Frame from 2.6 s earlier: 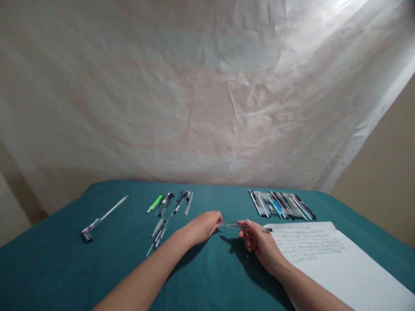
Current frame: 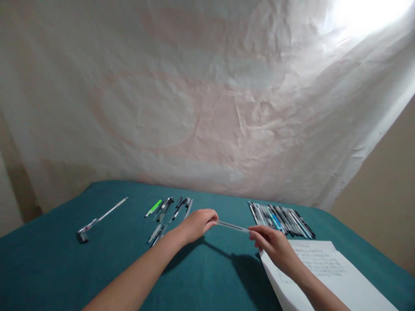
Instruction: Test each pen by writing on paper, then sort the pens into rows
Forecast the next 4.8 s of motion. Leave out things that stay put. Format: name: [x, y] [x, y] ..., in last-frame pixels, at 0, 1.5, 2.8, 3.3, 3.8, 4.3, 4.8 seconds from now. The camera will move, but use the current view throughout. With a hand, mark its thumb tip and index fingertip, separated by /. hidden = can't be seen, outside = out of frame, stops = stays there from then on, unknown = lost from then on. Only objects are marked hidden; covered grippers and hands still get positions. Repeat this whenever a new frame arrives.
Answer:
clear pen with black end: [237, 228] [250, 212] stops
frosted gray pen: [189, 208] [190, 207] [213, 230] [220, 229] [242, 216] stops
left hand: [218, 224]/[218, 224] [190, 216]/[188, 213] [207, 237]/[210, 236] [210, 242]/[212, 242] [207, 236]/[211, 234] [200, 232]/[207, 231] [201, 232]/[208, 231]
right hand: [253, 235]/[249, 233] [230, 224]/[232, 221] [221, 232]/[222, 236] [222, 223]/[222, 238] [245, 213]/[240, 217] stops

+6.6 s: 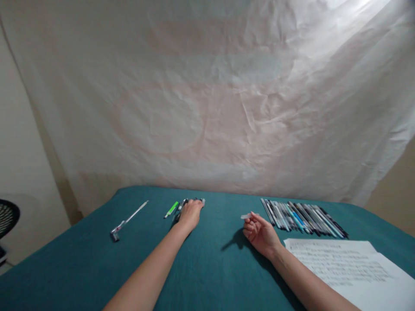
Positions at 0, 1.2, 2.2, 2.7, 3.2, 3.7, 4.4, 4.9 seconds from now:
left hand: [199, 209]/[206, 207] [235, 215]/[236, 211] [233, 211]/[233, 209] [233, 213]/[235, 211] [232, 211]/[232, 215] [237, 219]/[233, 212] [232, 211]/[232, 222] [231, 211]/[232, 221]

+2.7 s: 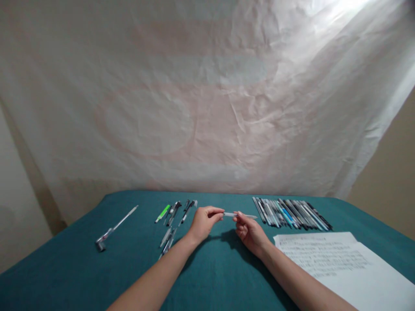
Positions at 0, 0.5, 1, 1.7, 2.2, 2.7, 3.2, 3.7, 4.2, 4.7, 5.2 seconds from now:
frosted gray pen: [241, 215] [240, 216] [239, 216] [239, 216] [239, 217] [239, 216] [239, 215] [240, 215] [242, 214] [327, 224] [379, 265]
small black end plug: [224, 213] [223, 213] [222, 215] [222, 216] [222, 216] [222, 216] hidden hidden hidden [349, 217] outside
left hand: [224, 215]/[226, 212] [223, 212]/[224, 216] [228, 220]/[224, 213] [222, 212]/[223, 223] [222, 212]/[223, 222] [228, 219]/[226, 218] [230, 221]/[230, 223] [230, 222]/[230, 222] [240, 228]/[238, 227] outside/[292, 277] outside/[309, 297]
right hand: [239, 214]/[236, 214] [240, 213]/[237, 218] [240, 213]/[237, 219] [240, 213]/[237, 219] [240, 213]/[237, 219] [240, 212]/[238, 218] [243, 211]/[240, 218] [244, 211]/[237, 220] [239, 213]/[238, 203] [307, 223]/[307, 229] [349, 258]/[351, 266]

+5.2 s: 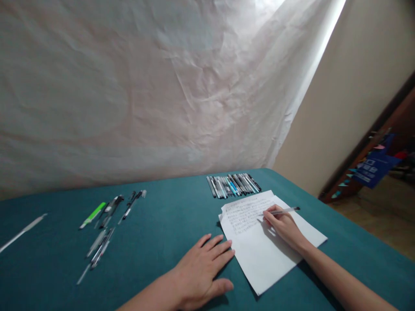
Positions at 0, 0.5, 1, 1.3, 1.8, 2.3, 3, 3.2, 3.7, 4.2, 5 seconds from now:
frosted gray pen: [281, 212] [281, 214] [282, 213] [281, 214] [282, 215] [251, 236] [195, 247] [195, 248] [201, 243] [198, 239] [194, 238]
small black end plug: [298, 208] [298, 208] [298, 207] [298, 207] [302, 210] [274, 241] [220, 260] [218, 262] [223, 260] [219, 255] [214, 260]
clear pen cap: [143, 193] [143, 193] [143, 193] [143, 193] [143, 193] [143, 193] [163, 199] [169, 201] [186, 206] [190, 215] [191, 218]
right hand: [266, 213]/[268, 217] [268, 215]/[271, 220] [269, 215]/[272, 221] [269, 215]/[272, 221] [269, 215]/[272, 222] [238, 231]/[234, 226] [190, 246]/[184, 241] [190, 249]/[184, 240] [198, 239]/[192, 234] [198, 241]/[191, 233] [198, 238]/[187, 238]

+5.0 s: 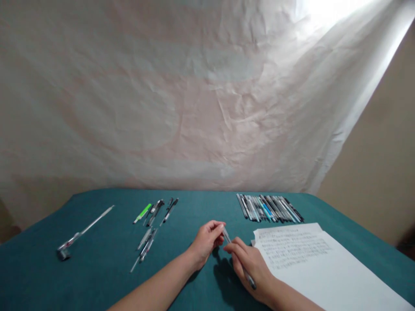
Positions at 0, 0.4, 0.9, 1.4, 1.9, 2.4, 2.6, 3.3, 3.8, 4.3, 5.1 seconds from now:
frosted gray pen: [237, 255] [239, 256] [229, 240] [227, 225] [239, 204] stops
clear pen cap: [225, 232] [227, 233] [219, 225] [215, 221] hidden hidden hidden hidden hidden hidden hidden
clear pen with black grip: [167, 212] [167, 212] [167, 212] [167, 212] [167, 212] [167, 212] [167, 212] hidden hidden hidden [204, 234]
left hand: [224, 226]/[226, 226] [226, 227]/[228, 227] [219, 221]/[216, 216] [209, 215]/[205, 212] [209, 218]/[205, 213] [210, 221]/[207, 215] [211, 221]/[208, 216] [176, 208]/[180, 199] [178, 211]/[183, 211] unknown
right hand: [235, 256]/[225, 252] [237, 256]/[227, 253] [233, 257]/[225, 245] [238, 228]/[235, 230] [248, 209]/[246, 210] [244, 210]/[243, 211] [237, 213]/[238, 213] [220, 241]/[217, 243] [220, 241]/[216, 242] [221, 240]/[217, 242] [219, 244]/[204, 235]

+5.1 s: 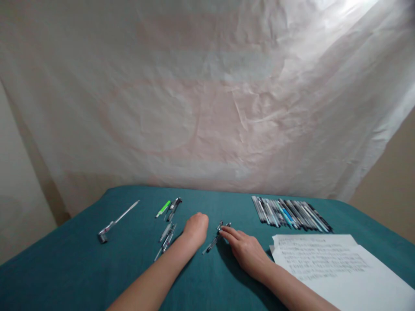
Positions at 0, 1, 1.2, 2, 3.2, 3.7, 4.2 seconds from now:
clear pen with black grip: [220, 232] [238, 253] [238, 242] [229, 238] [236, 234] [236, 235] [239, 231]
thin black ink refill: [218, 233] [225, 230] [222, 213] [214, 206] [230, 215] [229, 215] [224, 220]
small dark pen tip cone: [215, 244] [215, 244] [215, 244] [215, 244] [220, 247] [223, 247] [218, 226]
left hand: [203, 224]/[208, 227] [219, 240]/[219, 245] [222, 223]/[221, 225] [219, 208]/[219, 208] [217, 252]/[217, 247] [223, 253]/[224, 251] [219, 226]/[217, 228]
right hand: [235, 244]/[220, 233] [236, 244]/[238, 241] [241, 245]/[238, 236] [233, 245]/[228, 241] [237, 236]/[234, 233] [236, 237]/[233, 234] [240, 233]/[234, 229]

